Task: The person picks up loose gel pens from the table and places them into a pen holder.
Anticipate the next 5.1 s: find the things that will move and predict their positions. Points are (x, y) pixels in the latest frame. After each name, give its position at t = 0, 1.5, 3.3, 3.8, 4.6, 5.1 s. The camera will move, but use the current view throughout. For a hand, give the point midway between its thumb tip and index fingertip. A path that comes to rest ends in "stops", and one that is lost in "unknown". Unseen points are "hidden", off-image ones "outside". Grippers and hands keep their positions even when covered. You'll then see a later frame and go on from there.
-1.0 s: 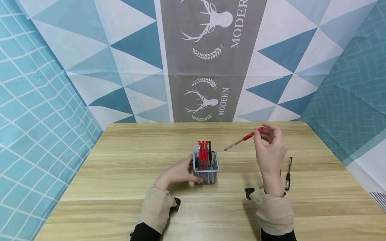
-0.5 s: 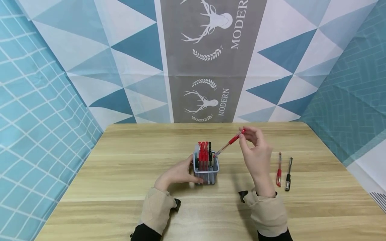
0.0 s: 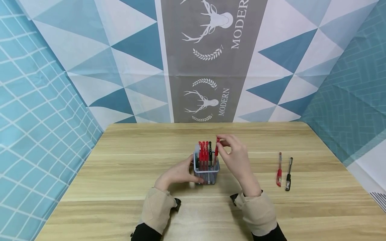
red gel pen: (279, 170) (279, 170) (279, 170) (280, 168) (281, 158) (283, 151)
right hand: (214, 141) (215, 142) (280, 179) (277, 183) (284, 168) (290, 154)

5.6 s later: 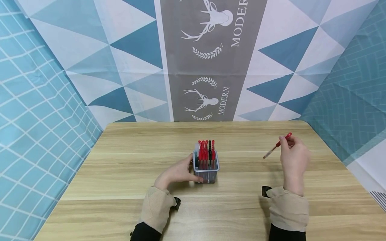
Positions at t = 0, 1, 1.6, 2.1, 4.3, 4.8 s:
red gel pen: (277, 145) (228, 142) (205, 155) (202, 155) stops
black gel pen: (291, 165) (291, 165) (291, 165) (291, 165) (291, 165) (293, 176)
right hand: (283, 137) (229, 131) (199, 146) (197, 148) (294, 183) (292, 188)

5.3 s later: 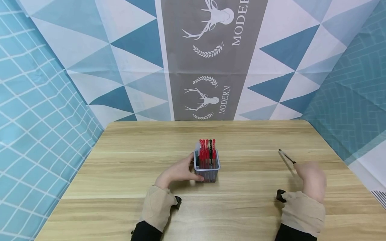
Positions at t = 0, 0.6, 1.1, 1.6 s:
black gel pen: (293, 162) (276, 141) (253, 136) hidden
right hand: (300, 167) (284, 141) (261, 127) unknown

